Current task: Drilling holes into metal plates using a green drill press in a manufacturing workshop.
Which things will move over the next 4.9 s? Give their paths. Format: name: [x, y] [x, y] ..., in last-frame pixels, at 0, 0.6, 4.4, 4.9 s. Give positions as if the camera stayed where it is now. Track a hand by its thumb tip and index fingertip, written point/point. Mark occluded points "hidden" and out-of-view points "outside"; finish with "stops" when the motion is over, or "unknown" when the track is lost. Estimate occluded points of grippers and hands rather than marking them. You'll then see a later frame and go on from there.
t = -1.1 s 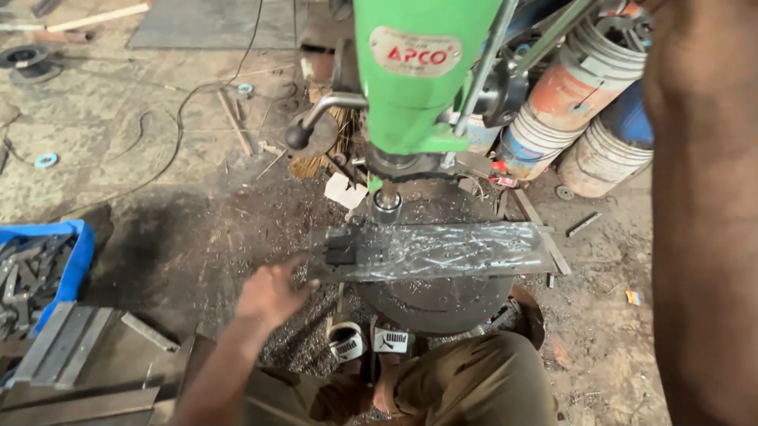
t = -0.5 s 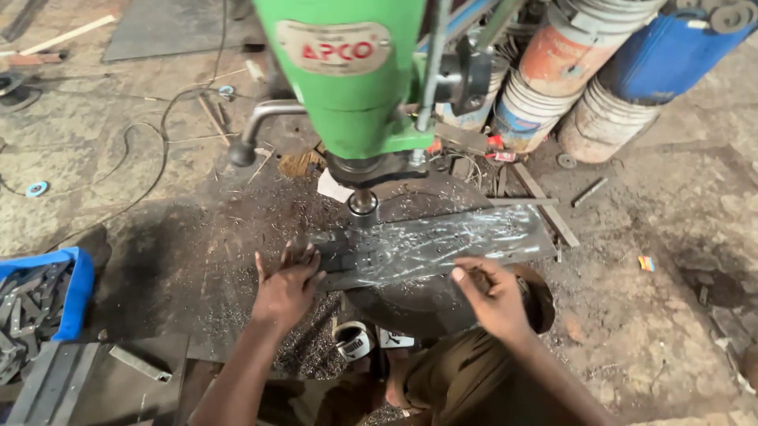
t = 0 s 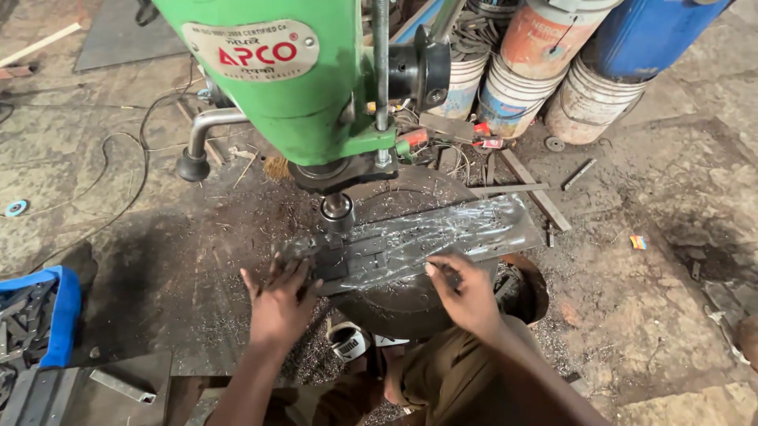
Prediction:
long scratched steel jig plate: [412, 245] [411, 242] [393, 250] [393, 250]
small flat metal strip: hidden hidden [415, 203] [388, 229]
left hand: [318, 282]/[309, 257] [329, 279]/[323, 265] unknown
right hand: [430, 268]/[429, 260] [393, 249]/[384, 232] [415, 225]/[425, 229] [407, 231]/[413, 226]

